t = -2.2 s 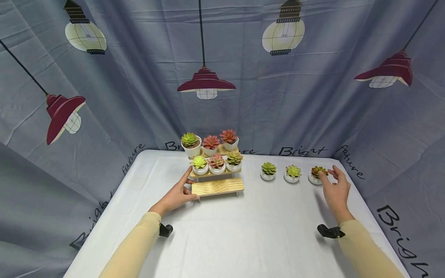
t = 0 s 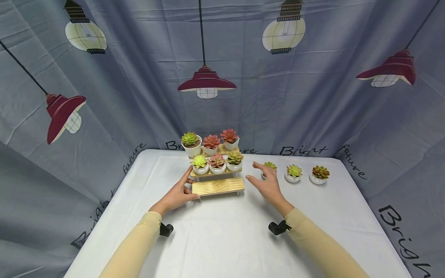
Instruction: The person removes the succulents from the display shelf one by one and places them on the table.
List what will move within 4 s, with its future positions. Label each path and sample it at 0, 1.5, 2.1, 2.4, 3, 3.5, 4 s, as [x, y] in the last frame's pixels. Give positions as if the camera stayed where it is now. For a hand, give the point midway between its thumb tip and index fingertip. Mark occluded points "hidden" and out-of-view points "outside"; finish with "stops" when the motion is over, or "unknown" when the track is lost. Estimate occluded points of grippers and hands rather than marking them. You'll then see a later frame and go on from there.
right hand: [255, 169] [241, 164] [240, 163] [239, 163] [240, 163] [239, 163] [243, 163]

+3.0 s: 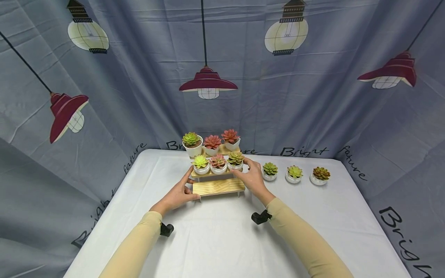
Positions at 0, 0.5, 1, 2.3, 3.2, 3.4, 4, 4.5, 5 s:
olive-green succulent in white pot: [236, 161] [236, 160] [239, 160] [259, 180] [266, 188] stops
right hand: [241, 164] [240, 164] [244, 164] [265, 182] [272, 190] [272, 191] stops

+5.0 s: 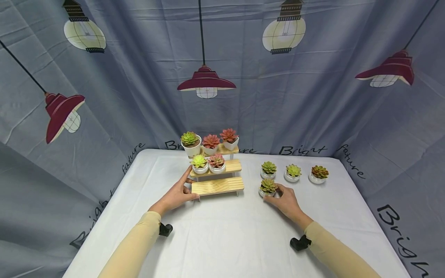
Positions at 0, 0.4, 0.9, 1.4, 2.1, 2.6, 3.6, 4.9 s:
right hand: [274, 192] [274, 191] [280, 181] [274, 177] [255, 173] [243, 172] [226, 167] [222, 166]

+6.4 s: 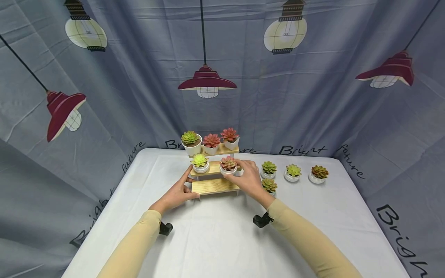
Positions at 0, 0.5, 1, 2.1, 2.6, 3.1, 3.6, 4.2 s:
pink succulent in round white pot: [228, 166] [237, 167] [253, 166] [283, 172] [296, 179] [299, 188] [299, 191] [297, 192]
right hand: [233, 168] [243, 169] [258, 168] [290, 173] [302, 181] [305, 190] [305, 194] [303, 194]

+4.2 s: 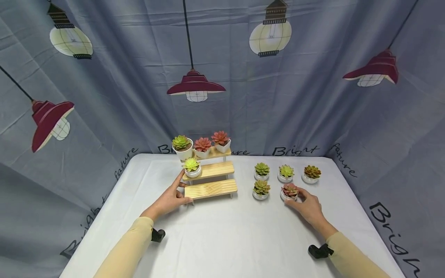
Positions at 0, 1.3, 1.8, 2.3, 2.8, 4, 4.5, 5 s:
right hand: [296, 194] [298, 177] [231, 176] [206, 171] [201, 170] stops

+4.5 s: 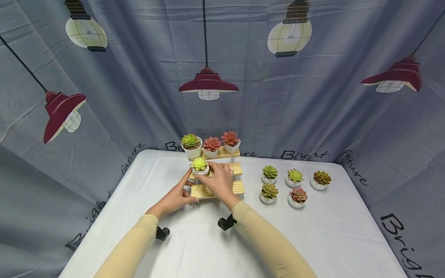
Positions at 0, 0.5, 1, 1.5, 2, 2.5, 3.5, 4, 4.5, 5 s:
lime-green succulent in white pot: [200, 166] [202, 167] [212, 172] [232, 174] [266, 176] [293, 183] [328, 195] [328, 200] stops
right hand: [205, 169] [206, 170] [217, 174] [238, 176] [272, 179] [300, 186] [337, 199] [337, 203] stops

